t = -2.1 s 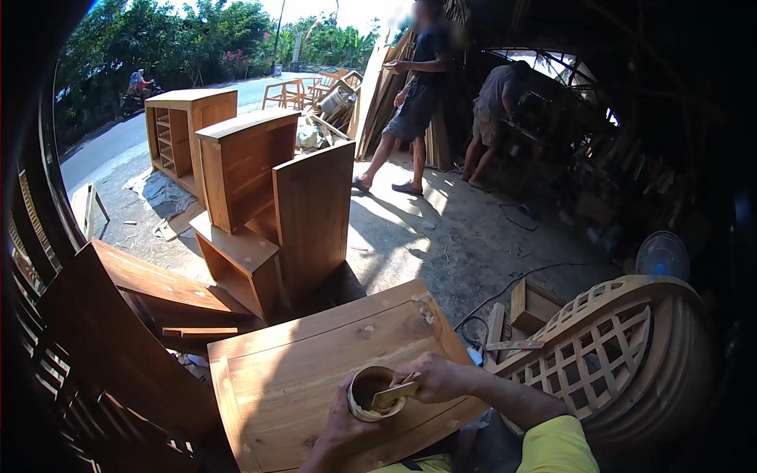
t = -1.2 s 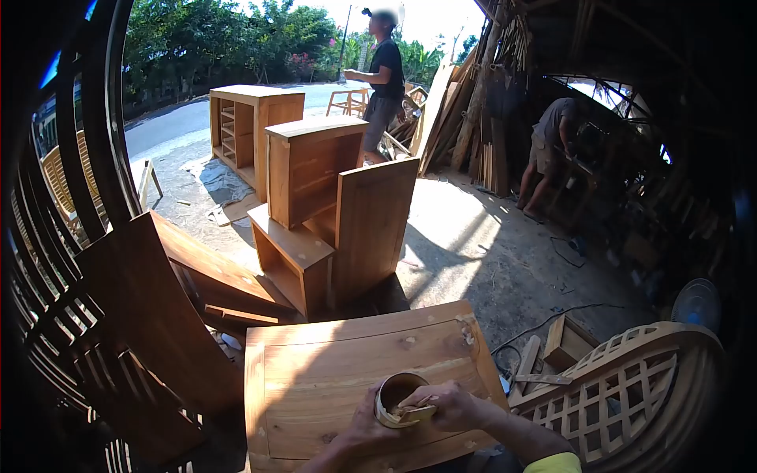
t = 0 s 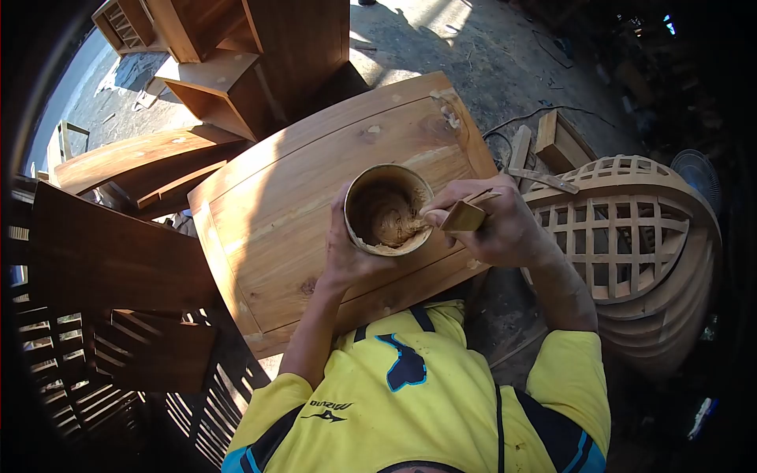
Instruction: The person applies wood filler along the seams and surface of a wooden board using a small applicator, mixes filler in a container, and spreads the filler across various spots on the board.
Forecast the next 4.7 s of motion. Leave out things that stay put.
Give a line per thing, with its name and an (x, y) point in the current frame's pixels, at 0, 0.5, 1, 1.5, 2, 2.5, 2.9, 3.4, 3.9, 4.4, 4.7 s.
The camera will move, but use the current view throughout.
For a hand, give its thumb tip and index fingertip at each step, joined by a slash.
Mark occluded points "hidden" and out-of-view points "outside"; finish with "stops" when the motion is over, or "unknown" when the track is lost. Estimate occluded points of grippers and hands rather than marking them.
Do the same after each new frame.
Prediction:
wooden door panel: (331, 207) (331, 207) (331, 207) (359, 205) (350, 206) (348, 204) (354, 207) (354, 207) (350, 198) stops
can of wood filler: (389, 210) (426, 203) (528, 223) (516, 315) (501, 293) stops
flat filler applicator: (461, 218) (480, 195) (575, 251) (527, 334) (505, 310) (505, 321) (501, 320) (515, 318) (508, 299) (499, 300) (505, 308)
thin stirring stick: (467, 200) (465, 162) (564, 226) (542, 323) (522, 299) stops
left hand: (407, 256)/(358, 181) (434, 235)/(391, 170) (455, 241)/(442, 169) (227, 170)/(209, 152) (239, 164)/(222, 145) (257, 174)/(236, 154) (385, 172)/(375, 178) (289, 136)/(285, 114) (282, 142)/(275, 127) (259, 165)/(245, 149) (262, 159)/(250, 141)
right hand: (444, 228)/(434, 216) (457, 215)/(454, 194) (558, 252)/(555, 244) (522, 326)/(521, 324) (502, 305)/(502, 304) (498, 325)/(503, 320) (496, 328)/(500, 324) (514, 332)/(514, 323) (508, 306)/(507, 304) (505, 306)/(505, 304) (510, 320)/(505, 313)

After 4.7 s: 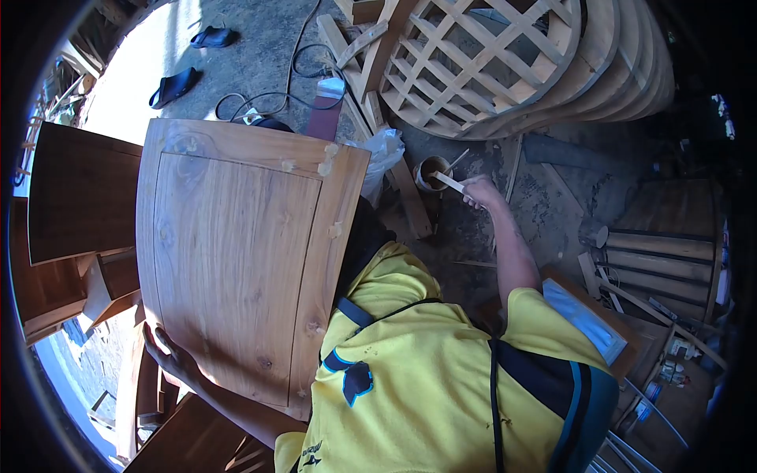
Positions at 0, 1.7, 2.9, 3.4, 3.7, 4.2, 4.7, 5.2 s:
wooden door panel: (237, 254) (233, 248) (244, 264) (247, 264) (248, 263) (254, 254) (252, 248) (246, 255)
flat filler applicator: (451, 182) hidden (219, 349) (242, 344) (239, 348) (249, 281) (228, 294) (211, 279)
left hand: (155, 330)/(143, 324) (169, 382)/(167, 367) (209, 398)/(213, 381) (210, 396)/(213, 380) (210, 397)/(215, 380) (212, 396)/(219, 379) (212, 388)/(217, 375) (261, 337)/(219, 325)
right hand: (466, 188)/(456, 185) (471, 170)/(455, 148) (231, 340)/(213, 347) (261, 334)/(238, 340) (256, 341)/(236, 342) (266, 277)/(242, 276) (245, 294)/(221, 289) (224, 279)/(204, 271)

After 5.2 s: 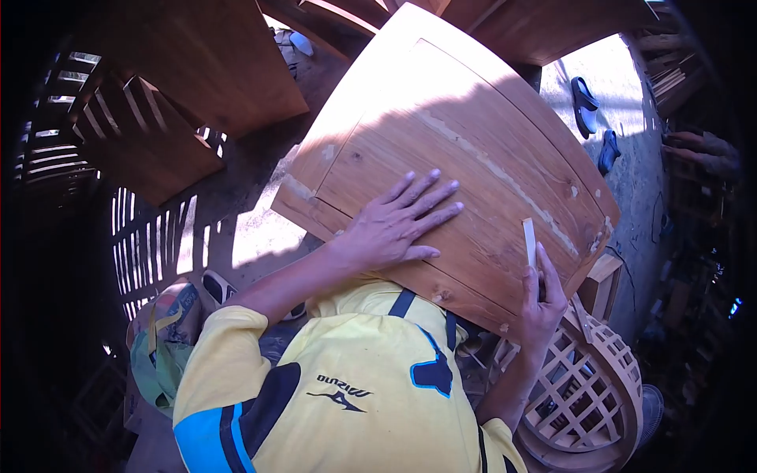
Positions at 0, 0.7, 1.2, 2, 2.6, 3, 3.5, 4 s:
wooden door panel: (450, 177) (442, 179) (456, 194) (464, 197) (518, 226) (526, 241) (535, 229) (508, 204)
flat filler applicator: (530, 246) (419, 192) (516, 245) (536, 302) (558, 334) (563, 342) (562, 336) (570, 316)
left hand: (438, 259)/(460, 204) (312, 144)/(313, 146) (313, 138)/(320, 145) (306, 138)/(305, 130) (502, 314)/(533, 279) (551, 294)/(578, 264) (550, 298)/(578, 269) (508, 314)/(541, 285)
right hand: (531, 271)/(542, 245) (444, 221)/(432, 187) (520, 272)/(527, 244) (532, 322)/(544, 302) (557, 347)/(559, 331) (557, 356)/(562, 342) (557, 350)/(563, 337) (568, 328)/(573, 314)

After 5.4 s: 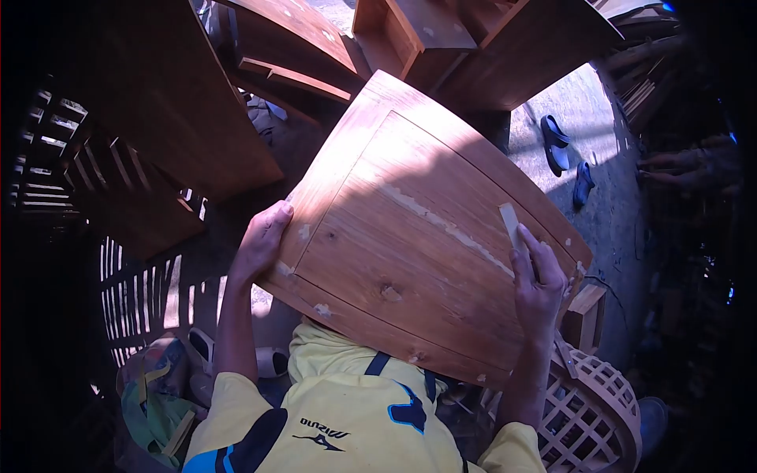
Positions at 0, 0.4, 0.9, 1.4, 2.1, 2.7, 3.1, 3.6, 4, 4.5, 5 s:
wooden door panel: (420, 242) (413, 241) (412, 238) (399, 236) (397, 251) (398, 250) (399, 247) (408, 261) (424, 264) (432, 262) (440, 263)
flat filler applicator: (512, 227) (407, 122) (389, 107) (412, 119) (357, 279) (301, 252) (305, 253) (448, 289) (471, 360) (547, 351) (572, 377)
left hand: (288, 206)/(295, 220) (292, 211)/(296, 222) (293, 207)/(296, 220) (281, 210)/(296, 222) (259, 236)/(283, 231) (257, 235)/(287, 230) (257, 234)/(287, 232) (250, 232)/(286, 229) (254, 231)/(281, 229) (258, 234)/(274, 233) (268, 216)/(273, 213)
right hand: (517, 252)/(524, 225) (427, 133)/(421, 116) (410, 114)/(405, 108) (436, 124)/(427, 113) (383, 301)/(367, 277) (327, 271)/(312, 250) (332, 268)/(320, 248) (456, 314)/(457, 288) (473, 374)/(479, 352) (537, 365)/(549, 350) (564, 386)/(570, 378)

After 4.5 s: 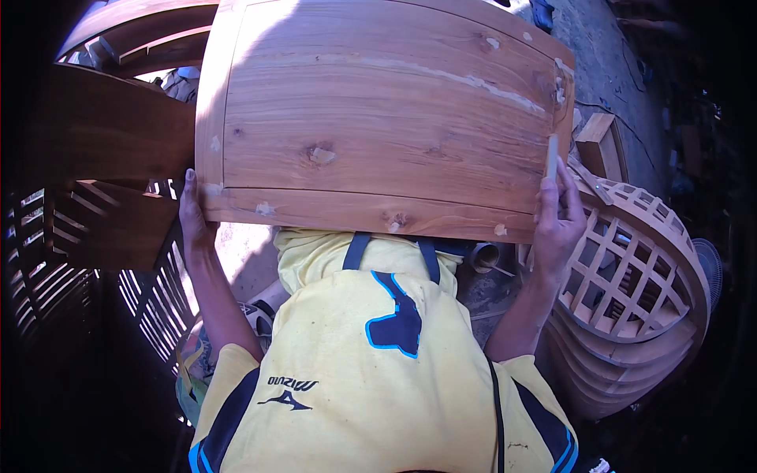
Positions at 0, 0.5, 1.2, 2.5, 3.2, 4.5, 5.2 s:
wooden door panel: (378, 112) (400, 115) (405, 106) outside (369, 101) (423, 92) (411, 99)
flat filler applicator: (552, 163) (604, 202) (587, 221) hidden hidden (570, 141) (514, 64)
left hand: (189, 173)/(210, 165) (188, 152)/(203, 150) (200, 63)/(207, 61) unknown
right hand: (547, 185)/(556, 162) (597, 214)/(601, 204) (581, 230)/(574, 223) (670, 197)/(665, 188) (625, 200)/(623, 183) (569, 156)/(579, 132) (523, 87)/(523, 68)

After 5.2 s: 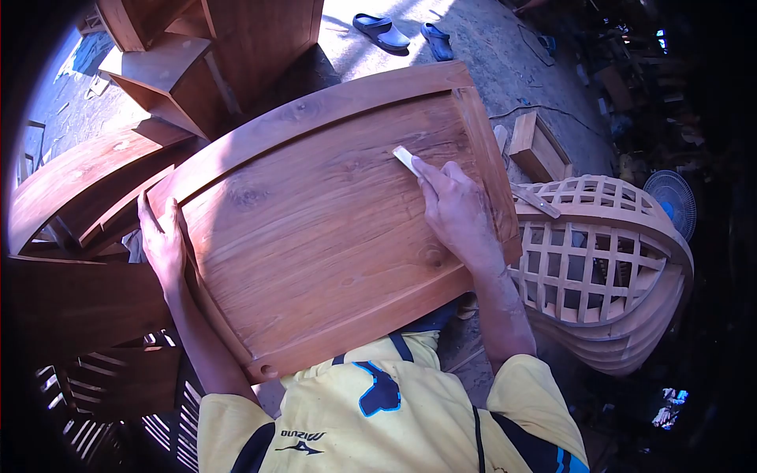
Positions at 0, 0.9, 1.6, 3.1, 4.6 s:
wooden door panel: (337, 219) (339, 210) (340, 212) (324, 227) (350, 201)
flat filler applicator: (408, 162) (407, 160) (424, 190) (314, 106) (473, 96)
left hand: (170, 200)/(142, 191) (171, 203)/(144, 192) (172, 202)/(145, 192) (163, 201)/(143, 198) (325, 103)/(300, 93)
right hand: (422, 182)/(417, 161) (423, 182)/(417, 161) (439, 211)/(434, 186) (339, 116)/(329, 105) (483, 116)/(482, 98)

